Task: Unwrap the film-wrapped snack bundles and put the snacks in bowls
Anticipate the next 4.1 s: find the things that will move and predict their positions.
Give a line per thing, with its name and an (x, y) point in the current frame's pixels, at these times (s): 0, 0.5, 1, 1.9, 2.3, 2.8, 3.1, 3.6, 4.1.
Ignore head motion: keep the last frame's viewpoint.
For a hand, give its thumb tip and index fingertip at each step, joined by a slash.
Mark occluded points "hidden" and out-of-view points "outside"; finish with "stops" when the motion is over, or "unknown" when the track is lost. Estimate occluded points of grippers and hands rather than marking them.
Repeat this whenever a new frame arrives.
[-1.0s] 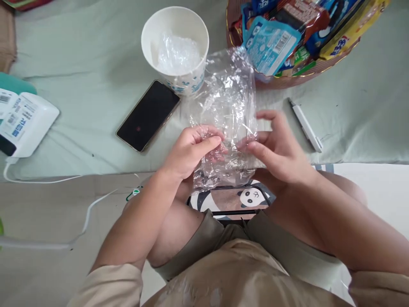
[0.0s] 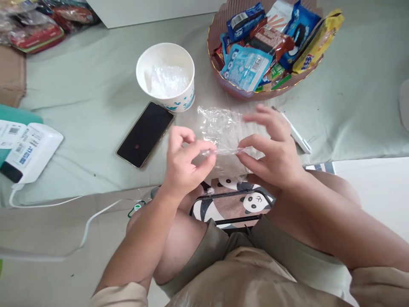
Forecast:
clear plastic film: (225, 141) (221, 144) (227, 145) (206, 137) (165, 66) (162, 71) (161, 74) (159, 78) (159, 78)
blue and brown snack packet bundle: (78, 14) (78, 14) (78, 14) (78, 14) (78, 14) (78, 14) (78, 14) (78, 14) (82, 21)
left hand: (211, 151)/(214, 152) (218, 141)/(213, 139) (202, 145)/(204, 136) (203, 142)/(206, 138) (142, 101)/(137, 95) (153, 99)/(135, 98) (140, 93)/(124, 99) (74, 77)/(66, 83) (60, 84)/(52, 90)
right hand: (236, 152)/(239, 150) (231, 149)/(229, 134) (240, 133)/(233, 135) (203, 149)/(208, 123) (167, 68)/(165, 60) (177, 105)/(177, 101) (178, 112)/(175, 105) (53, 20)/(38, 8) (62, 22)/(65, 23)

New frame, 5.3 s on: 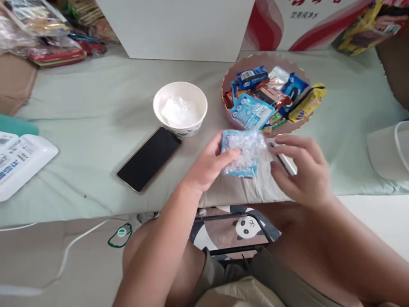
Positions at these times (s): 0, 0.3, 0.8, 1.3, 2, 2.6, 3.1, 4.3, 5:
clear plastic film: (246, 149) (239, 145) (228, 146) (228, 147) (224, 140) (219, 139) (248, 175) (220, 136) (242, 146)
blue and brown snack packet bundle: (242, 153) (234, 148) (225, 147) (226, 148) (220, 142) (218, 142) (244, 175) (223, 150) (235, 165)
white utility knife: (284, 159) (284, 158) (255, 165) (247, 163) (235, 163) (262, 164) (276, 167) stops
left hand: (247, 149)/(239, 136) (243, 155)/(228, 128) (232, 158)/(226, 141) (228, 159)/(223, 139) (227, 155)/(211, 134) (215, 150)/(204, 128) (249, 180)/(246, 159) (217, 144)/(209, 135) (240, 166)/(223, 139)
right hand: (274, 160)/(267, 157) (285, 165)/(289, 163) (254, 174)/(251, 179) (238, 165)/(242, 169) (232, 167)/(235, 182) (263, 167)/(262, 167) (257, 171)/(252, 177) (254, 189)/(256, 197) (254, 170)/(252, 172)

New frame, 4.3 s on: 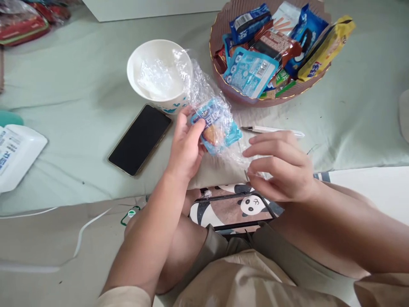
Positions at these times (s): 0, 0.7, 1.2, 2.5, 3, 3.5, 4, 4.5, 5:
clear plastic film: (208, 107) (235, 116) (207, 105) (216, 146) (166, 125) (113, 137) (173, 139) (204, 167) (235, 138)
blue and brown snack packet bundle: (216, 126) (229, 140) (220, 125) (245, 143) (239, 155) (245, 168) (305, 12) (248, 43) (248, 43)
left hand: (207, 117)/(198, 109) (232, 140)/(213, 111) (215, 119)/(200, 111) (209, 146)/(199, 153) (120, 112)/(169, 114) (61, 111)/(60, 86) (151, 116)/(154, 125) (200, 141)/(199, 150) (207, 132)/(201, 119)
right hand: (250, 166)/(250, 174) (250, 145)/(248, 146) (260, 171)/(256, 171) (249, 142)/(230, 132) (253, 144)/(219, 138) (238, 176)/(227, 145) outside (232, 154)/(231, 129) (289, 106)/(285, 125)

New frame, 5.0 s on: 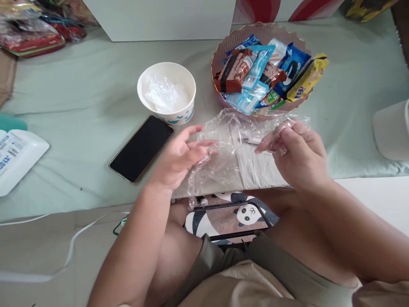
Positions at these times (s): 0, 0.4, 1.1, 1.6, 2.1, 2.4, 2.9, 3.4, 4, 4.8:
clear plastic film: (233, 149) (235, 158) (226, 179) (234, 159) (214, 163) (222, 162) (210, 163) (221, 169) (223, 199) (222, 157)
left hand: (209, 144)/(203, 131) (172, 121)/(170, 118) (186, 139)/(185, 143) (188, 149)/(179, 146) (181, 139)/(176, 142) (185, 139)/(180, 143) (177, 140)/(179, 141) (192, 162)/(182, 142) (173, 139)/(158, 110) (212, 165)/(211, 152)
right hand: (279, 124)/(277, 139) (302, 106)/(300, 113) (264, 156)/(259, 155) (298, 133)/(298, 131) (263, 161)/(262, 144) (276, 174)/(275, 166) (261, 173)/(264, 180) (265, 168)/(261, 160) (227, 203)/(244, 211) (237, 165)/(225, 150)

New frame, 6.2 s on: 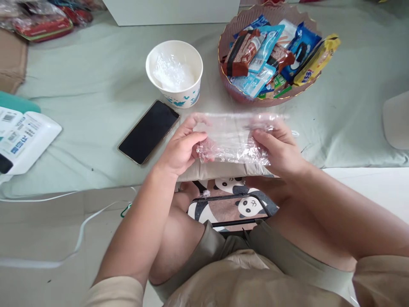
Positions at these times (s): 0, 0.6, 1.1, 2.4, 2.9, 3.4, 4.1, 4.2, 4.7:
clear plastic film: (233, 139) (229, 148) (220, 134) (170, 62) (176, 69) stops
white paper bowl: (175, 72) (175, 72) (175, 72) (169, 66) (165, 68) (162, 82) stops
film-wrapped yellow snack bundle with barcode: hidden hidden hidden hidden hidden outside outside outside (28, 11)
left hand: (210, 136)/(209, 125) (216, 143)/(215, 117) (218, 142)/(223, 126) (160, 92)/(155, 89) (149, 91)/(141, 88) (137, 88)/(130, 86) (47, 94)/(58, 99) (45, 94)/(56, 100) (36, 102)/(38, 104)
right hand: (249, 132)/(244, 126) (232, 151)/(235, 145) (225, 142)/(227, 133) (181, 75)/(179, 71) (186, 76)/(182, 77) unknown

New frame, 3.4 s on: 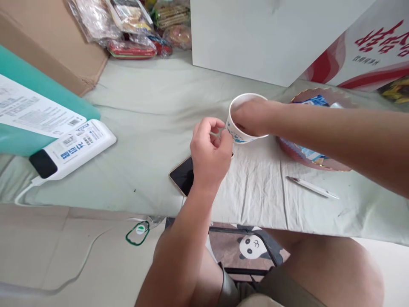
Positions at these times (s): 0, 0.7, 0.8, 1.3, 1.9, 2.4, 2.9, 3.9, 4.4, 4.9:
white utility knife: (313, 188) (313, 188) (313, 188) (313, 188) (313, 188) (313, 188) (313, 188) (306, 186) (285, 201) (296, 186)
film-wrapped pinkish snack bundle: (93, 20) (93, 20) (93, 20) (93, 20) (93, 20) (128, 92) (269, 117) (268, 173) (265, 167) (253, 164)
film-wrapped yellow snack bundle with barcode: (130, 15) (130, 15) (120, 15) (131, 39) (164, 106) (162, 101) stops
left hand: (226, 132)/(223, 130) (149, 119)/(151, 123) (146, 118)/(149, 123) (136, 125)/(140, 128) (132, 126)/(133, 129) (131, 124)/(134, 130) (180, 117)/(182, 124) (291, 195)/(277, 163) (295, 194)/(274, 166) (286, 181)/(258, 151)

